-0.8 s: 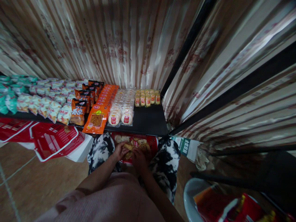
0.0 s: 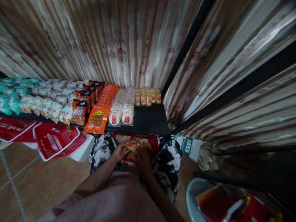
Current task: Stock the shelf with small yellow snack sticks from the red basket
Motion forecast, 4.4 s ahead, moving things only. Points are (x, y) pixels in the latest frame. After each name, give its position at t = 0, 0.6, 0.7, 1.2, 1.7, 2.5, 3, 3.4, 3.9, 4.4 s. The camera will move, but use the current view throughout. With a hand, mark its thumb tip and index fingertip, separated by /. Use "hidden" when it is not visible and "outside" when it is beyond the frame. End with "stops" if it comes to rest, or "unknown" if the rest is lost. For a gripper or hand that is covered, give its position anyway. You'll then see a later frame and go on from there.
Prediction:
small yellow snack stick packet: (132, 147) (136, 145) (137, 145) (144, 140) (151, 127) (159, 115) (158, 107) (157, 102) (156, 100) (156, 99)
left hand: (128, 147)/(129, 138) (135, 150)/(134, 142) (137, 151)/(136, 144) (143, 146)/(142, 143) (149, 131)/(149, 130) (155, 116)/(157, 118) (158, 112)/(160, 110) (155, 111)/(156, 109) (153, 112)/(153, 109) (153, 112)/(154, 111)
right hand: (138, 153)/(135, 152) (141, 149)/(142, 146) (142, 149)/(144, 145) (146, 144)/(149, 137) (153, 130)/(154, 125) (157, 119)/(160, 113) (158, 112)/(158, 110) (157, 106)/(158, 104) (156, 104)/(156, 102) (158, 105)/(156, 103)

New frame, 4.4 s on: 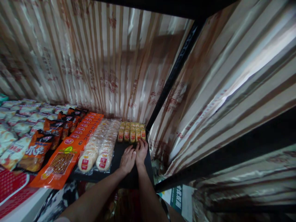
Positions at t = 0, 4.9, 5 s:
left hand: (134, 152)/(135, 150) (96, 202)/(95, 206) (96, 203)/(95, 207)
right hand: (140, 143)/(139, 139) (94, 205)/(93, 201) (94, 206)/(94, 201)

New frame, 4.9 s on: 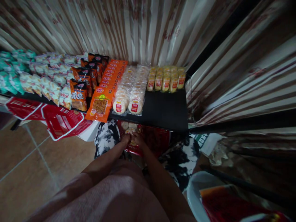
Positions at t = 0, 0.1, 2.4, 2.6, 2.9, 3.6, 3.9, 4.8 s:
round white rice cracker packet: (129, 133) (129, 133) (139, 135) (141, 135) (145, 135) (154, 126) (156, 122) (147, 115)
left hand: (133, 134)/(132, 136) (133, 134)/(132, 136) (136, 135)/(133, 135) (137, 136)/(135, 134) (141, 134)/(140, 129) (144, 128)/(147, 123) (147, 124)/(149, 118) (143, 125)/(145, 117)
right hand: (132, 135)/(131, 133) (131, 136)/(131, 133) (146, 140)/(143, 138) unknown

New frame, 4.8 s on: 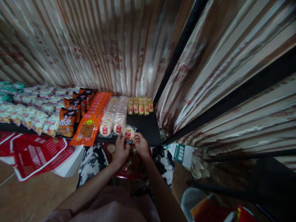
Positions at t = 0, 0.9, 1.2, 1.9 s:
round white rice cracker packet: (129, 134) (119, 130) stops
left hand: (126, 144)/(127, 136) (119, 136)/(119, 128) (120, 136)/(119, 128) (120, 134)/(116, 126)
right hand: (133, 138)/(133, 136) (124, 134)/(124, 132) (124, 133)/(126, 129) (124, 132)/(125, 129)

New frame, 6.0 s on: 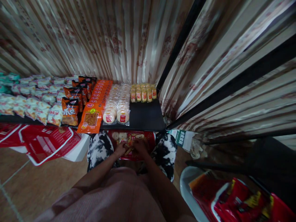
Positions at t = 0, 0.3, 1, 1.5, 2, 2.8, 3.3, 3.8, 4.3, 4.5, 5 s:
small yellow snack stick packet: (129, 149) (130, 146) (131, 145) (134, 142) (137, 141) (140, 139) (141, 140) (142, 140) (142, 132) (142, 128) (143, 124)
right hand: (134, 144)/(132, 141) (134, 142)/(132, 141) (134, 137)/(134, 142) (137, 135)/(137, 141) (140, 135)/(140, 140) (147, 138)/(145, 138) (146, 141)/(144, 135) (146, 139)/(145, 130) (144, 134)/(146, 130) (143, 134)/(144, 131) (144, 130)/(144, 127)

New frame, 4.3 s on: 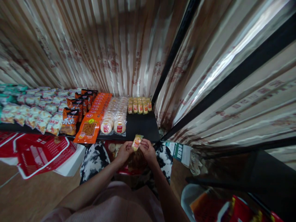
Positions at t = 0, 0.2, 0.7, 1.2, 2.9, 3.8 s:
small yellow snack stick packet: (137, 142) (137, 139) (138, 135) (141, 131) hidden hidden
left hand: (135, 149)/(135, 144) (135, 145)/(135, 141) (132, 141)/(134, 136) (135, 138)/(138, 134) unknown
right hand: (139, 144)/(141, 141) (138, 145)/(139, 142) (139, 140)/(140, 137) (142, 136)/(142, 133) unknown

